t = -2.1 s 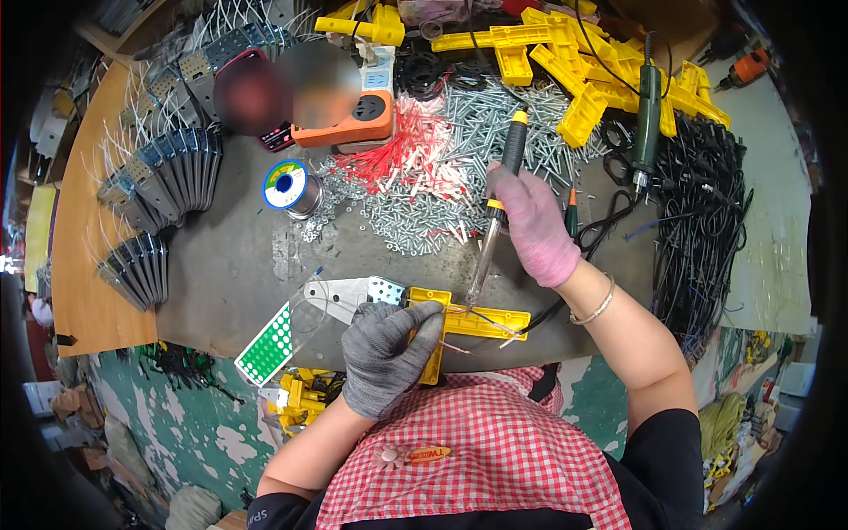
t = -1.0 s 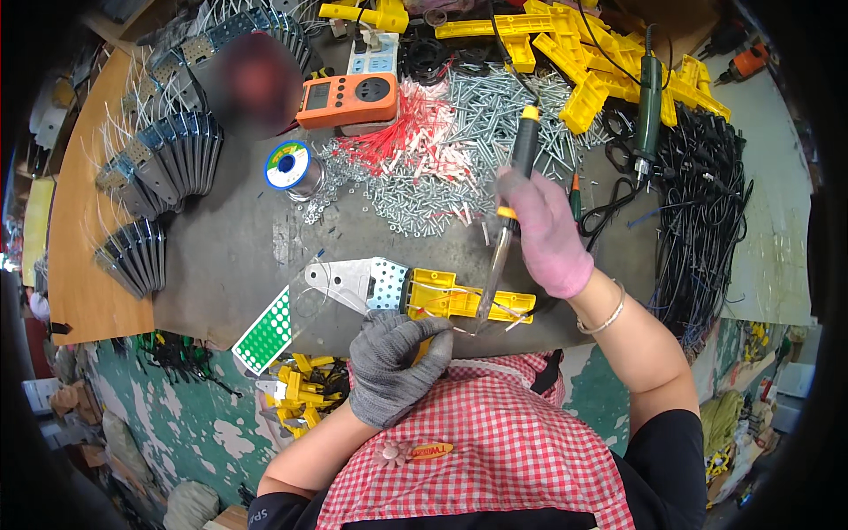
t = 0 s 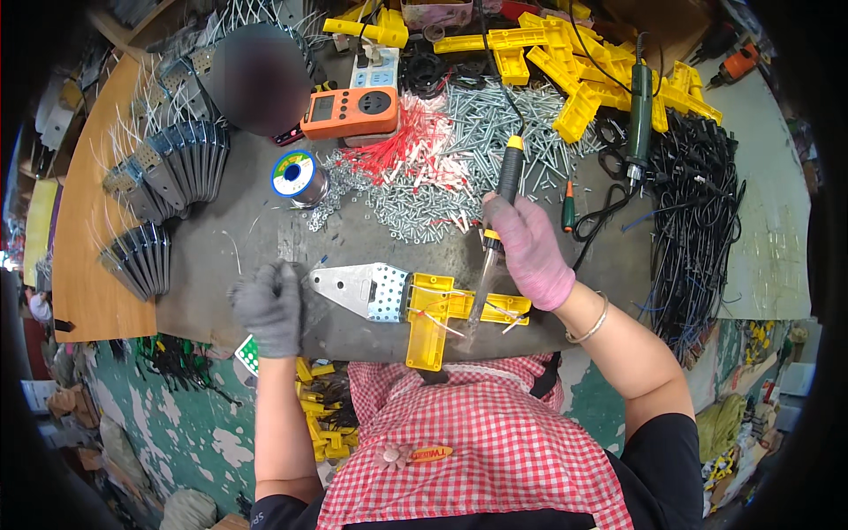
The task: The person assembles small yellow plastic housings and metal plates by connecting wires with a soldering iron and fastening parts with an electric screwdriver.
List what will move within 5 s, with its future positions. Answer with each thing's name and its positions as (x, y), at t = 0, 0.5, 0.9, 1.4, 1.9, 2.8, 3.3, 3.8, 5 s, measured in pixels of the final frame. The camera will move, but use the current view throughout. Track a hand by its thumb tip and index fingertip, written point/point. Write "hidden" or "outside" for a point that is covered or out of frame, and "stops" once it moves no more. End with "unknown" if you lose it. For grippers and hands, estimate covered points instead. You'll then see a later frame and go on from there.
soldering iron with black and yellow handle: (497, 225) (538, 156) (452, 54) (440, 67) stops
left hand: (292, 273)/(286, 263) (405, 337)/(418, 274) (398, 332)/(405, 273) (456, 323)/(453, 302) (442, 306)/(442, 295) (441, 305)/(439, 289) (446, 314)/(438, 287) (441, 320)/(440, 302) (428, 311)/(429, 294)
right hand: (491, 205)/(483, 221) (534, 151)/(513, 164) (444, 57)/(445, 34) (492, 267)/(508, 264) (473, 300)/(470, 290) (476, 298)/(474, 293) (465, 310)/(463, 305) (469, 306)/(470, 300) (467, 298)/(474, 294)

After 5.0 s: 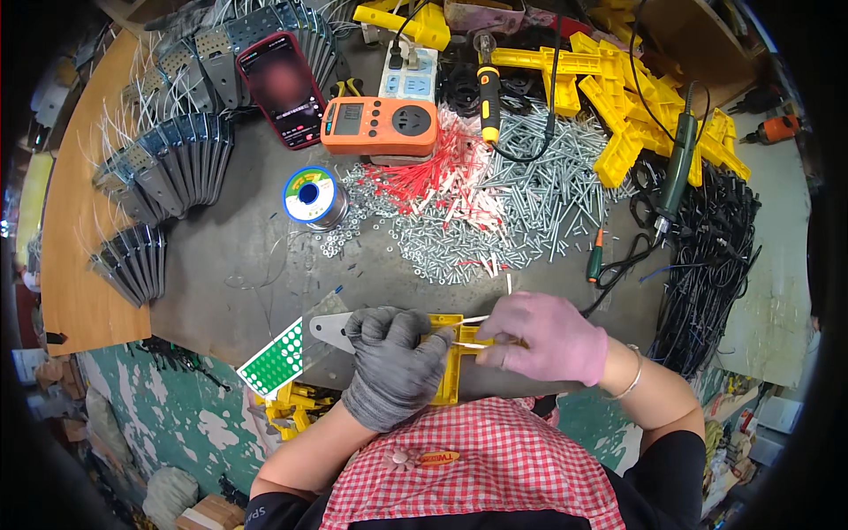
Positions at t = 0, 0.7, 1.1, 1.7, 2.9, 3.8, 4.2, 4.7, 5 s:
yellow housing with metal plate: (444, 339) (435, 333) (433, 333) (442, 334) (441, 388) (445, 346) (448, 340) (438, 342) (429, 341)
black power cord: (617, 268) (613, 267) (611, 263) (569, 311) (630, 289) (631, 316) (631, 296) (611, 295) (603, 297)
small green and orange screwdriver: (595, 256) (595, 256) (595, 256) (600, 250) hidden (578, 264) stops
left hand: (441, 353)/(446, 340) (440, 374)/(455, 352) (440, 378)/(458, 356) (444, 372)/(458, 354) (465, 360)/(494, 256) (489, 329)/(494, 307) (469, 330)/(480, 302) (442, 354)/(444, 338) (441, 393)/(444, 374)
right hand: (486, 350)/(492, 343) (471, 346)/(470, 341) (464, 336)/(466, 330) (596, 265)/(606, 238) (466, 373)/(463, 356) (547, 351)/(547, 338) (540, 329)/(537, 322) (483, 340)/(481, 331) (461, 345)/(463, 338)

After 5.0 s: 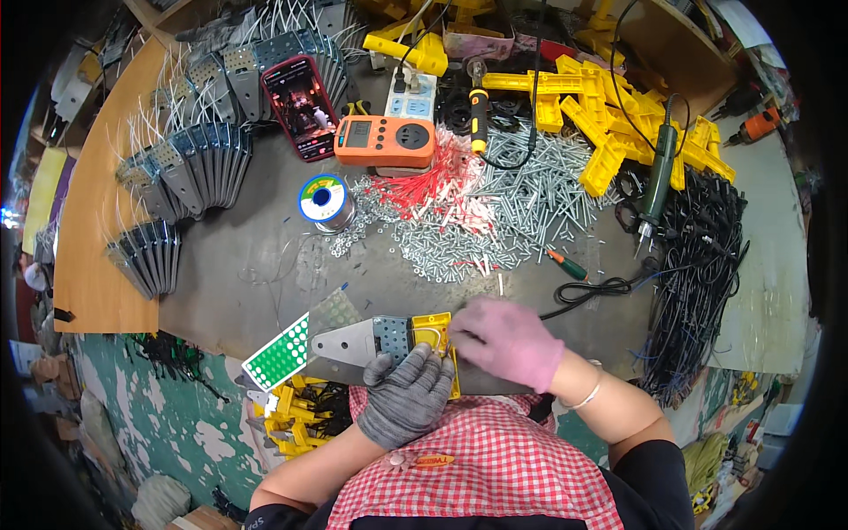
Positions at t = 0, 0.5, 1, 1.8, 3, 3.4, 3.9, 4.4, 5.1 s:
yellow housing with metal plate: (429, 338) (424, 339) (425, 338) (431, 337) (420, 331) (413, 337) (408, 338) stops
yellow plastic housing cover: hidden hidden (585, 91) (603, 199) (455, 351) (441, 340) (433, 344) stops
left hand: (439, 390)/(443, 371) (439, 384)/(439, 371) (438, 382)/(436, 370) (446, 381)/(444, 365) (444, 393)/(444, 371) (438, 353)/(420, 300) (433, 352)/(422, 307) (431, 353)/(419, 300) (274, 90)/(242, 88)
right hand: (459, 340)/(461, 334) (503, 286)/(506, 277) (566, 140)/(554, 105) (610, 172)/(612, 128) (484, 349)/(485, 318) (477, 348)/(476, 318) (464, 357)/(473, 326) (460, 322)/(469, 305) (468, 313)/(476, 314)

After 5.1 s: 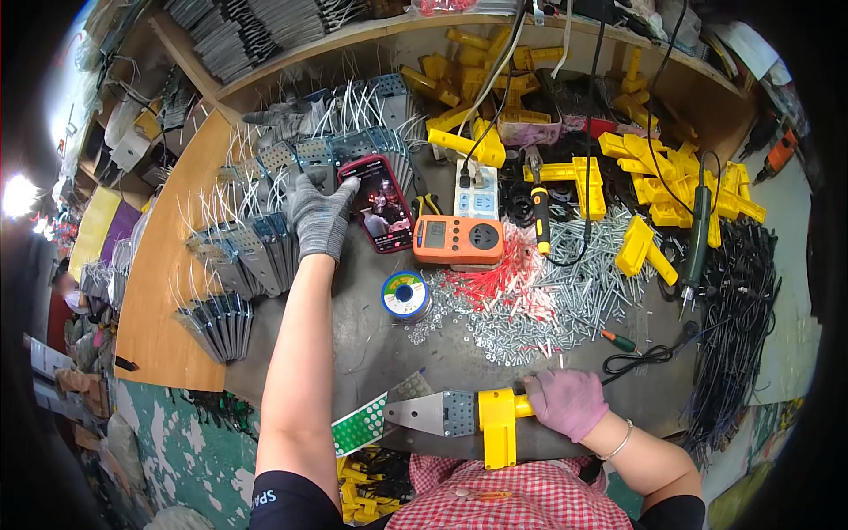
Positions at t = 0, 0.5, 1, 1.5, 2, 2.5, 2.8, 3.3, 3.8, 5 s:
yellow housing with metal plate: (477, 412) (474, 412) (475, 407) (493, 408) (494, 413) (494, 413) (494, 413) (499, 414) (492, 409) (484, 412)
yellow plastic housing cover: (500, 416) (497, 417) (527, 415) (545, 404) (518, 412) (518, 412) (518, 412) (524, 417) (524, 420) (518, 422)
left hand: (350, 183)/(318, 179) (347, 182)/(315, 181) (541, 417)/(551, 363) (549, 413)/(560, 378) (559, 306)/(555, 297) (537, 287)/(535, 283) (549, 289)/(546, 284) (538, 386)/(552, 368) (555, 416)/(581, 382) (535, 402)/(533, 387)
right hand: (531, 389)/(538, 389) (529, 389)/(538, 392) (561, 386)/(567, 387) (602, 329)/(604, 335) (572, 298)/(580, 297) (564, 298)/(575, 294) (585, 293)/(586, 287) (588, 429)/(586, 424) (568, 420)/(577, 413) (576, 414)/(582, 403)

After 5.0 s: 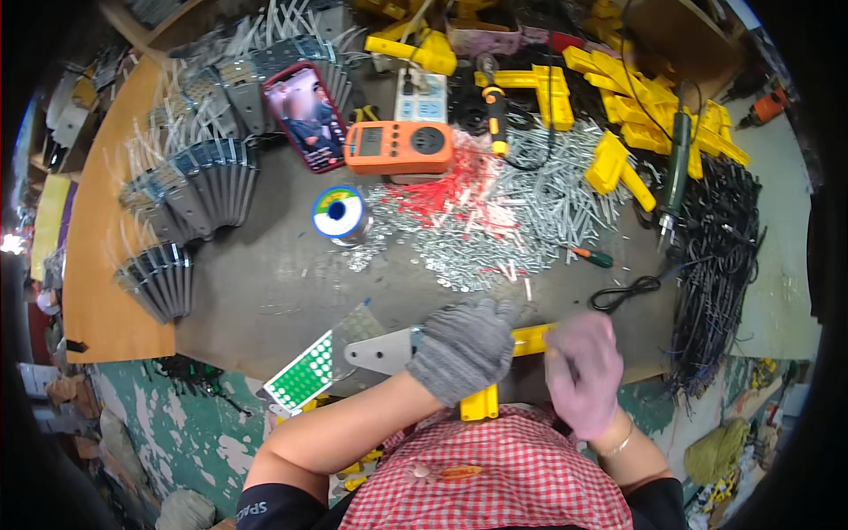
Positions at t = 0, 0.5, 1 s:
left hand: (501, 337)/(498, 319) (472, 299)/(461, 286) (447, 280)/(437, 278)
right hand: (551, 352)/(558, 340) (497, 293)/(499, 280) (523, 284)/(522, 275)

